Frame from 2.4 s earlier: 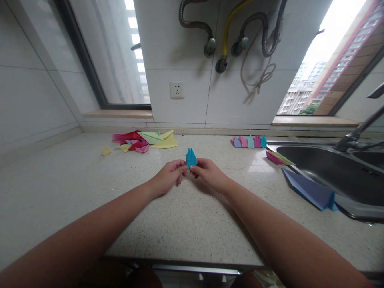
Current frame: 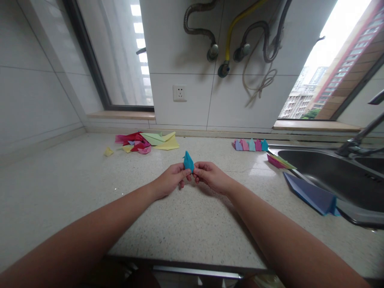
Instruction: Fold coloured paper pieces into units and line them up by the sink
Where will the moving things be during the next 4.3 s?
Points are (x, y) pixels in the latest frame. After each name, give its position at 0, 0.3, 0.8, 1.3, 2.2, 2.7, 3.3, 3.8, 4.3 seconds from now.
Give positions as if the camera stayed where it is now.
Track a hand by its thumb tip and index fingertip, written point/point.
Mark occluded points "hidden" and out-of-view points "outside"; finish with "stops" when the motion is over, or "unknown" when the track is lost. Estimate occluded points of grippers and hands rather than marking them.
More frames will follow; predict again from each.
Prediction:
left hand: (193, 170)/(192, 174) (194, 172)/(193, 175) (191, 167)/(190, 170) (190, 171)/(193, 169) (193, 168)/(195, 162) (188, 161)/(188, 168) (188, 160)/(189, 163) (188, 162)/(189, 160) (192, 169)/(192, 160)
right hand: (192, 171)/(192, 176) (193, 172)/(194, 177) (194, 164)/(197, 165) (190, 169)/(195, 164) (194, 169)/(194, 160) (193, 171)/(188, 165) (192, 172)/(191, 166) (192, 171)/(192, 163) (193, 169)/(195, 165)

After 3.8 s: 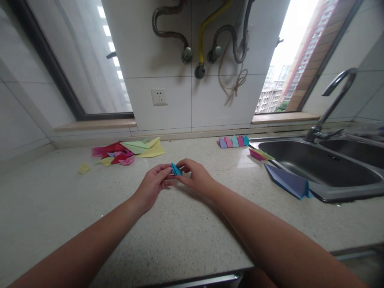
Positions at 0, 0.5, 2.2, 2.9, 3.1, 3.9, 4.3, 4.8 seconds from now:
blue folded paper piece: (176, 170) (179, 166) (245, 139) (246, 142) stops
left hand: (172, 169)/(174, 166) (176, 175)/(176, 165) (180, 180)/(183, 185) (180, 180)/(183, 184) (180, 180)/(183, 184) (178, 182)/(183, 182) (171, 182)/(176, 183) (119, 164)/(119, 153)
right hand: (177, 177)/(176, 169) (179, 175)/(180, 170) (244, 142)/(252, 144) (250, 131)/(253, 134) (243, 128)/(243, 131) (171, 174)/(170, 169) (172, 172)/(169, 171) (172, 174)/(169, 174)

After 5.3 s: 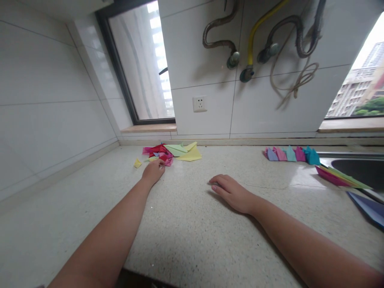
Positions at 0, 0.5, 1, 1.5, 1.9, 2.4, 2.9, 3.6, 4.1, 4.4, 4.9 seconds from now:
pink folded paper piece: (167, 162) (197, 170) (219, 186) (216, 184) (215, 183) (216, 183) (215, 182) stops
left hand: (164, 167)/(165, 165) (190, 171)/(193, 170) (210, 188)/(214, 187) (216, 190)/(217, 180) (215, 190)/(215, 182) (216, 185)/(215, 184) (215, 183)/(211, 184) (214, 182)/(210, 184) (215, 182)/(215, 182) (214, 183)/(214, 180) (217, 184)/(214, 186)
right hand: (213, 187)/(210, 185) (219, 185)/(217, 174) (220, 195)/(216, 181) (220, 193)/(215, 179) (218, 192)/(215, 180) (218, 186)/(216, 183) (217, 184)/(215, 184) (217, 182)/(217, 183) (215, 183)/(214, 180) (215, 183)/(215, 182) (215, 182)/(218, 185)

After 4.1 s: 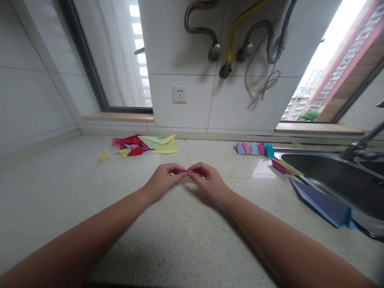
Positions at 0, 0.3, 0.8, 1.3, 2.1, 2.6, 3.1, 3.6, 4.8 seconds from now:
right hand: (189, 174)/(188, 172) (189, 174)/(189, 173) (189, 173)/(192, 176) (191, 169)/(193, 171) (193, 172)/(193, 172) (192, 174)/(193, 176) (194, 173)/(195, 174) (193, 177)/(193, 180) (196, 171)/(197, 173)

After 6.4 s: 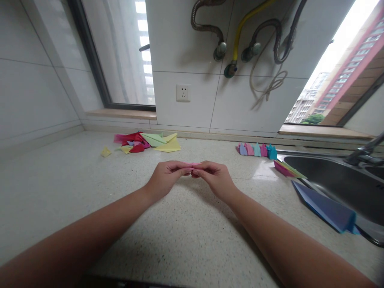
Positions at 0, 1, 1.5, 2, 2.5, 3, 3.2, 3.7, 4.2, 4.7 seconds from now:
left hand: (191, 170)/(195, 166) (190, 164)/(190, 161) (194, 171)/(192, 170) (193, 175)/(191, 172) (192, 170)/(192, 167) (193, 172)/(193, 172) (193, 174)/(192, 174) (194, 175)/(192, 176) (190, 171)/(190, 174) (189, 171)/(191, 171)
right hand: (194, 173)/(192, 169) (197, 169)/(195, 168) (194, 171)/(194, 173) (196, 176)/(198, 176) (198, 169)/(198, 165) (195, 171)/(195, 171) (196, 171)/(195, 173) (195, 172)/(197, 176) (196, 171)/(194, 171) (198, 168)/(197, 169)

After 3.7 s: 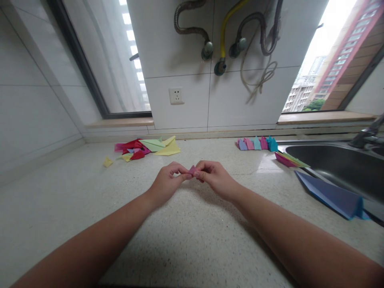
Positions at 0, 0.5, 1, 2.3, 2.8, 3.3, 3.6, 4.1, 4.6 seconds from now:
pink folded paper piece: (193, 171) (191, 171) (189, 170) (189, 165) (186, 171) (189, 175) (192, 179) (189, 174) (188, 169)
left hand: (192, 176)/(191, 177) (188, 173)/(189, 175) (188, 172)/(189, 172) (182, 166)/(181, 164) (189, 171)/(189, 172) (192, 177)/(192, 178) (192, 182)/(193, 181) (191, 176)/(190, 176) (190, 174)/(188, 175)
right hand: (192, 173)/(195, 176) (192, 171)/(191, 171) (194, 168)/(195, 170) (199, 165)/(198, 164) (192, 172)/(192, 172) (192, 174)/(195, 180) (193, 178)/(194, 182) (193, 175)/(192, 178) (193, 176)/(193, 178)

